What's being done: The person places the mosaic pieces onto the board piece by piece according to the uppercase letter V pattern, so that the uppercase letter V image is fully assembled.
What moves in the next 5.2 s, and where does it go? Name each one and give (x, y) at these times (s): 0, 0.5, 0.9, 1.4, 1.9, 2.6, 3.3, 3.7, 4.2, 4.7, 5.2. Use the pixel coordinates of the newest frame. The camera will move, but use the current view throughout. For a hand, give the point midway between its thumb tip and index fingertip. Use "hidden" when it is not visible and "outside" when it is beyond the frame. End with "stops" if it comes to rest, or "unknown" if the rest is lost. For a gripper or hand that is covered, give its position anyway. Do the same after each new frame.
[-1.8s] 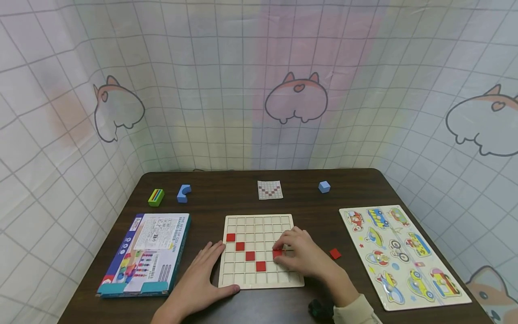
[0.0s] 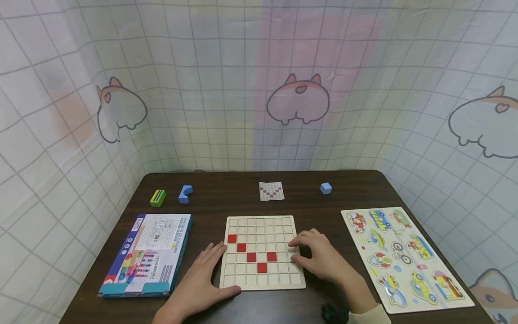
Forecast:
red square mosaic tile: (332, 264) (332, 264) (332, 264) (332, 266) (329, 264) (320, 259) (297, 252) (286, 249) (280, 247) stops
right hand: (287, 248) (302, 250) (315, 255) (323, 261) (322, 259) (313, 255) (292, 249) (281, 247) (277, 244) (277, 244) (285, 243)

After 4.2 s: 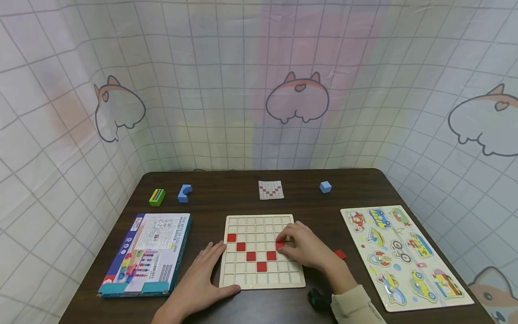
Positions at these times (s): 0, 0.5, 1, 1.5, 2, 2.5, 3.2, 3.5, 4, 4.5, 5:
red square mosaic tile: (340, 255) (340, 255) (340, 255) (340, 255) (340, 255) (339, 255) (334, 257) (328, 255) (312, 249) (295, 240) (290, 236)
right hand: (276, 243) (277, 243) (285, 242) (301, 243) (321, 246) (329, 251) (327, 254) (321, 252) (305, 247) (291, 237) (286, 233)

